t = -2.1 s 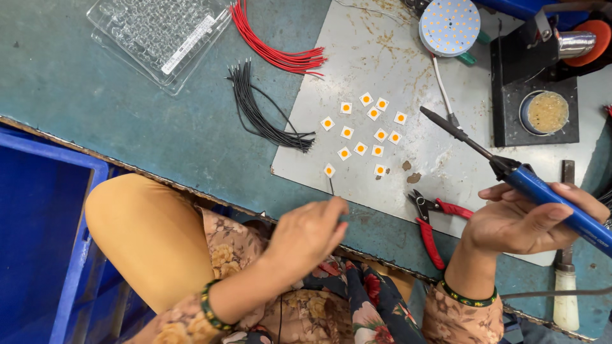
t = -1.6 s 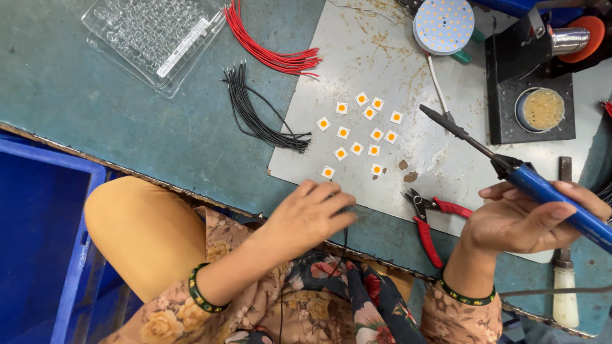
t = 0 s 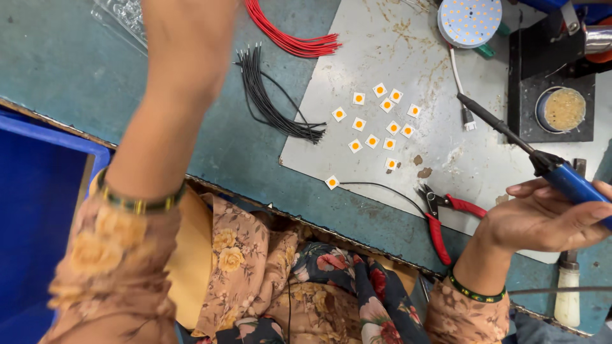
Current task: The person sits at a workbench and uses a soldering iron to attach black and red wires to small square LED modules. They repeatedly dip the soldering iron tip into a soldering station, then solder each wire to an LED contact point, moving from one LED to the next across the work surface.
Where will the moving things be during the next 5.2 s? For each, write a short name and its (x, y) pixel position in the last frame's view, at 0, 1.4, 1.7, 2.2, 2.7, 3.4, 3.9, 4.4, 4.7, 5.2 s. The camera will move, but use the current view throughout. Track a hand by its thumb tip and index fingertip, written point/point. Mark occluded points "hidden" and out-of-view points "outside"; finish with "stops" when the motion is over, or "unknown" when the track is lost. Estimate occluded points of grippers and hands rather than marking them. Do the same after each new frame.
blue soldering iron: (564, 178) (500, 226) (452, 239) (473, 241) (455, 237) (409, 235) (407, 235) (407, 234) (402, 233) (396, 231)
short red wire: hidden (273, 170) (272, 169) (295, 181) (275, 165) stops
left hand: outside (314, 189)/(310, 181) (320, 190)/(314, 184) (341, 201)/(334, 195) (319, 178)/(316, 173) stops
right hand: (611, 213)/(586, 185) (543, 254)/(543, 234) (482, 273)/(495, 254) (510, 272)/(519, 255) (485, 270)/(498, 250) (420, 269)/(443, 244) (420, 267)/(442, 244) (418, 267)/(440, 243) (414, 266)/(436, 241) (409, 260)/(429, 240)

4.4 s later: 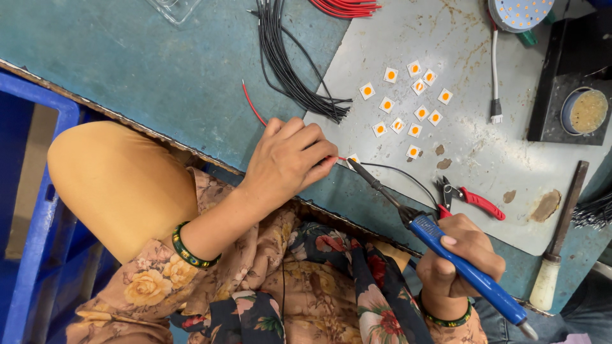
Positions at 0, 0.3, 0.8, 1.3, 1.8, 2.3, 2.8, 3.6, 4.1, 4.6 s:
blue soldering iron: (427, 230) (424, 229) (420, 227) (437, 229) (427, 226) (416, 226) (450, 237) (581, 193) (607, 193) (609, 202)
white and orange square LED module: (353, 161) (353, 161) (353, 161) (353, 161) (353, 161) (353, 161) (353, 161) (357, 175) outside outside
short black wire: (406, 173) (406, 173) (406, 173) (406, 173) (406, 173) (406, 173) (406, 173) (410, 186) outside outside
short red wire: (283, 137) (283, 137) (283, 138) (284, 139) (283, 139) (283, 139) (284, 141) (287, 154) outside outside
right hand: (440, 266)/(460, 242) (438, 265)/(457, 240) (434, 259)/(453, 240) (457, 267)/(477, 244) (443, 258)/(461, 236) (430, 256)/(451, 237) (471, 278)/(491, 255) outside outside outside

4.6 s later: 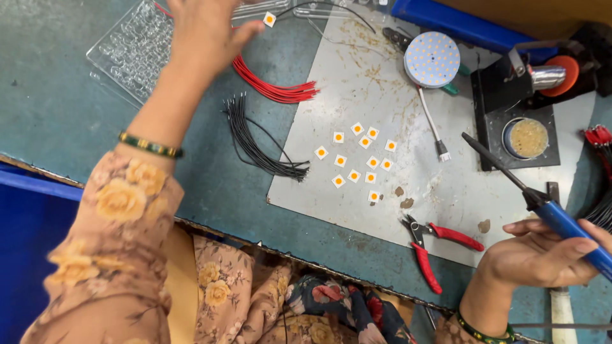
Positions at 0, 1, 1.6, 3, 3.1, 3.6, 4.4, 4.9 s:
blue soldering iron: (555, 216) (545, 216) (489, 220) (409, 236) stops
short black wire: hidden (268, 153) (270, 208) (270, 195) stops
white and orange square LED module: (338, 181) (338, 181) (338, 181) (336, 194) stops
left hand: (261, 40)/(258, 20) (291, 155)/(290, 149) (315, 212)/(311, 205) (314, 193)/(312, 192) stops
right hand: (590, 248)/(578, 224) (576, 247)/(555, 222) (535, 245)/(533, 225) (427, 264)/(445, 244) (426, 266)/(444, 244) (418, 264)/(437, 243) (421, 267)/(441, 244) (423, 266)/(442, 245)

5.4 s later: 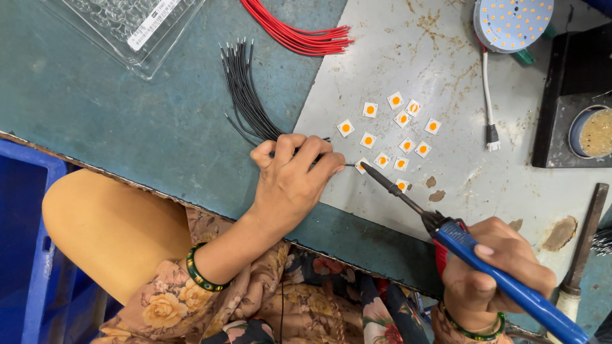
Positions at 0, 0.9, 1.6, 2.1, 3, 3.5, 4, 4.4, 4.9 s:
blue soldering iron: (455, 239) (506, 236) (587, 241) (455, 189) (419, 181) (411, 181) (424, 191) (414, 184) (408, 182)
short black wire: (283, 157) (295, 159) stops
short black wire: hidden (260, 139) (274, 119) (272, 121) stops
left hand: (338, 164)/(338, 163) (312, 149)/(311, 137) (311, 122)/(314, 112) (307, 124)/(312, 117) (297, 125)/(311, 113) stops
right hand: (479, 281)/(500, 255) (547, 273)/(562, 250) (610, 297)/(598, 253) (500, 225)/(519, 201) (443, 216)/(470, 194) (431, 217)/(464, 195) (439, 228)/(476, 206) (437, 222)/(468, 199) (430, 211)/(457, 194)

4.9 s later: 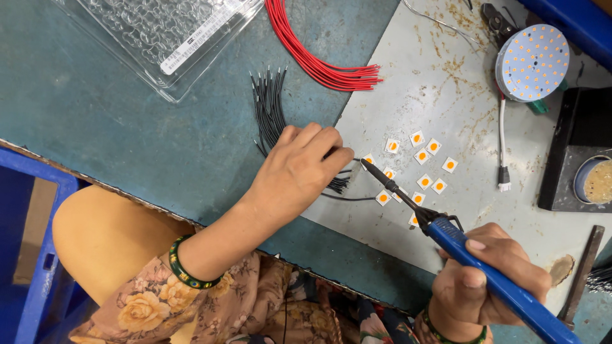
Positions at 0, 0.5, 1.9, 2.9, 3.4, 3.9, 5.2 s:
blue soldering iron: (447, 235) (440, 230) (568, 226) outside (596, 242) (598, 245) (573, 241)
short black wire: (303, 159) (302, 157) (314, 155) (351, 157) stops
white and orange square LED module: (368, 161) (368, 161) (374, 160) (380, 171) stops
left hand: (332, 168)/(345, 156) (333, 166)/(345, 155) (336, 172)/(335, 161) (347, 176)/(340, 170) (372, 182)/(373, 152) (394, 172)/(384, 153) (346, 179)/(342, 168)
right hand: (474, 270)/(492, 250) (463, 265)/(493, 245) outside outside outside outside outside

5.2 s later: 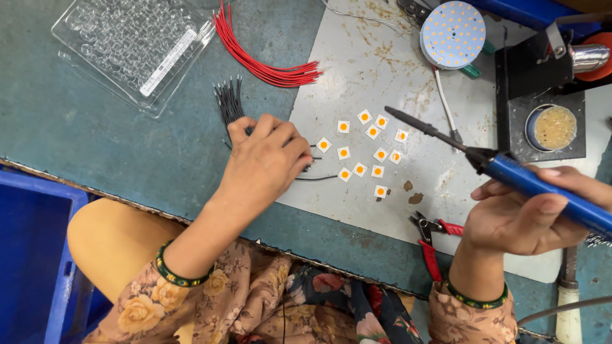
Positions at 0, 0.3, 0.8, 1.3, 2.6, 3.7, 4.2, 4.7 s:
blue soldering iron: (506, 170) (484, 179) (477, 183) (435, 192) (425, 196) (413, 197) (417, 201) (409, 198)
short black wire: (312, 146) (305, 140) (287, 126) (289, 112) stops
white and orange square LED module: (323, 144) (323, 144) (324, 107) stops
short black wire: (268, 155) (269, 155) (283, 151) (281, 152) (280, 158) stops
left hand: (308, 163)/(302, 154) (310, 160)/(305, 154) (325, 152)/(321, 145) (319, 151)/(324, 145) (326, 160)/(325, 153) stops
right hand: (558, 199)/(557, 180) (531, 200)/(533, 183) (520, 204)/(522, 184) (469, 216)/(480, 196) (451, 227)/(512, 210) (433, 219)/(453, 201) (439, 225)/(457, 206) (430, 224)/(448, 204)

